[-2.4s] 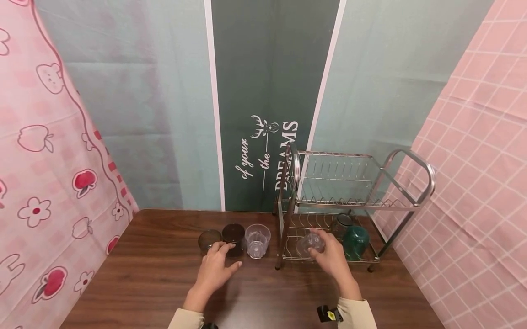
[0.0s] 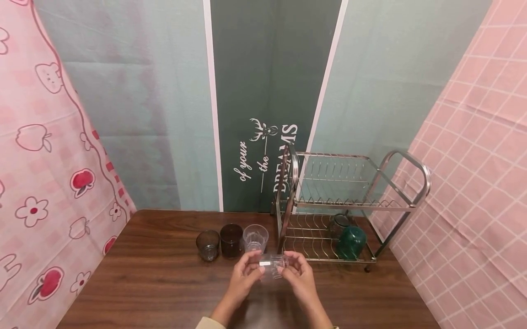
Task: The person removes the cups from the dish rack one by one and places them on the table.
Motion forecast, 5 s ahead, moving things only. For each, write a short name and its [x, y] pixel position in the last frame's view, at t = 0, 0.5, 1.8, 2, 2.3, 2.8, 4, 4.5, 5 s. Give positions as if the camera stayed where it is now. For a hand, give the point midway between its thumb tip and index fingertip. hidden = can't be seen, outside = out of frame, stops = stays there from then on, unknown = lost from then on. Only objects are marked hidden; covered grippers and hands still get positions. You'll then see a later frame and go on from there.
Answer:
small clear glass: [273, 266] [271, 265] [250, 262] [249, 264] [249, 265] [250, 262] [255, 259] stops
left hand: [267, 264] [264, 264] [252, 259] [253, 262] [257, 264] [259, 265] [264, 265] stops
right hand: [288, 265] [287, 263] [293, 268] [299, 265] [313, 258] [330, 250] [353, 232] [355, 236] [355, 236]

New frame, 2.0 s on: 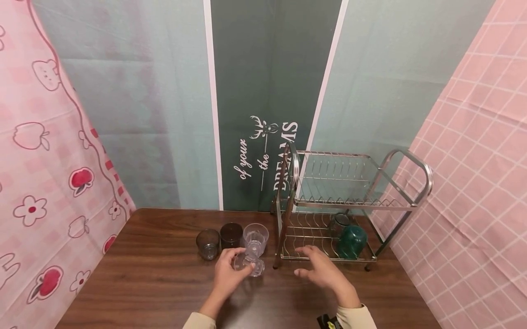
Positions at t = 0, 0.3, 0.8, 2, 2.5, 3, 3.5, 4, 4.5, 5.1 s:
teal glass cup: [352, 240] [352, 240] [352, 240] [349, 240] [349, 240] [350, 239] [347, 238] [339, 240] [333, 242] [323, 247]
left hand: [254, 261] [258, 263] [259, 264] [264, 264] [263, 264] [265, 265] [263, 259] [260, 260] [265, 261] [276, 259]
right hand: [300, 264] [313, 258] [330, 249] [354, 231] [356, 235] [356, 235] [355, 232] [347, 236] [341, 238] [333, 243]

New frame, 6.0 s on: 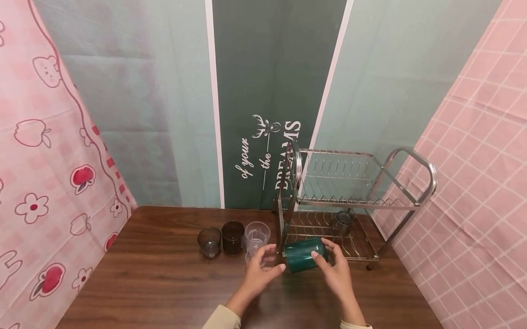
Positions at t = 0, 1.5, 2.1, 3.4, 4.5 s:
teal glass cup: [305, 255] [288, 258] [270, 257] [242, 268] [234, 262]
left hand: [285, 259] [280, 258] [264, 254] [246, 261] [241, 258]
right hand: [325, 249] [314, 254] [316, 254] [336, 240] [342, 225]

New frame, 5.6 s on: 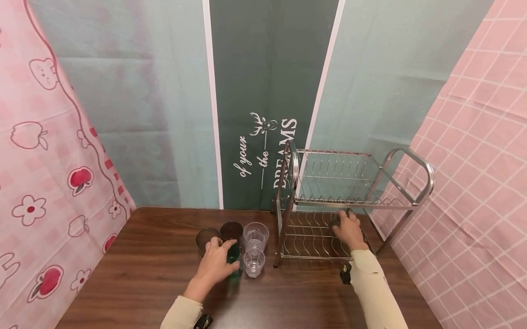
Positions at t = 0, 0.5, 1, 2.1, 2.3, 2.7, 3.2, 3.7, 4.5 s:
tall smoky gray glass: [339, 221] [339, 220] [338, 220] [337, 225] [336, 227] [331, 233] [325, 240] [319, 247] [301, 257]
left hand: [240, 255] [243, 254] [243, 254] [245, 253] [249, 254] [262, 257] [273, 260] [281, 262] [288, 258]
right hand: [343, 221] [344, 221] [342, 222] [343, 225] [342, 227] [338, 231] [332, 237] [326, 243] [320, 252]

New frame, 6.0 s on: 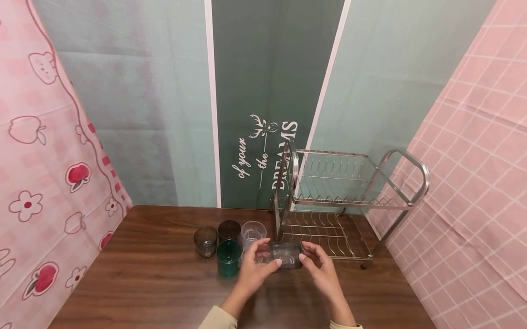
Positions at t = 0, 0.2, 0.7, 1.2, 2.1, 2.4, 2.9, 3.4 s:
tall smoky gray glass: [284, 255] [275, 258] [256, 262] [237, 272] [211, 272] [204, 267] [204, 264] [206, 261]
left hand: [280, 253] [276, 255] [263, 258] [246, 266] [220, 266] [213, 263] [211, 259] [213, 258]
right hand: [307, 252] [302, 255] [287, 263] [275, 269] [256, 262] [251, 261] [247, 259] [244, 256]

